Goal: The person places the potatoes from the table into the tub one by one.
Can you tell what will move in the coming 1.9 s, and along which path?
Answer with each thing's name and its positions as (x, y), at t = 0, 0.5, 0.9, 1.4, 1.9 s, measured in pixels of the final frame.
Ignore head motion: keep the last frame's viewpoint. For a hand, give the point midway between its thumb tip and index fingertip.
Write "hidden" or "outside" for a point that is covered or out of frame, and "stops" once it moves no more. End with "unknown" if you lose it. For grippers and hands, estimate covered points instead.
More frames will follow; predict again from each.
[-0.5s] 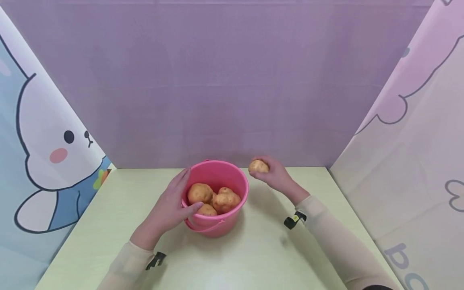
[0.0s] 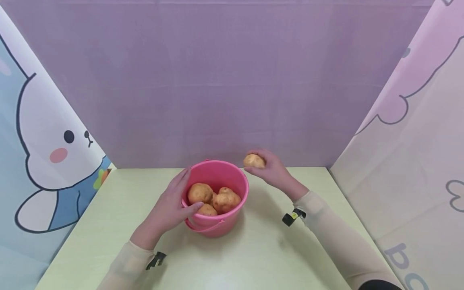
small yellow-brown potato: (254, 161) (245, 159) (236, 160) (228, 162) (222, 165)
right hand: (244, 162) (235, 161) (226, 162) (218, 165) (213, 167)

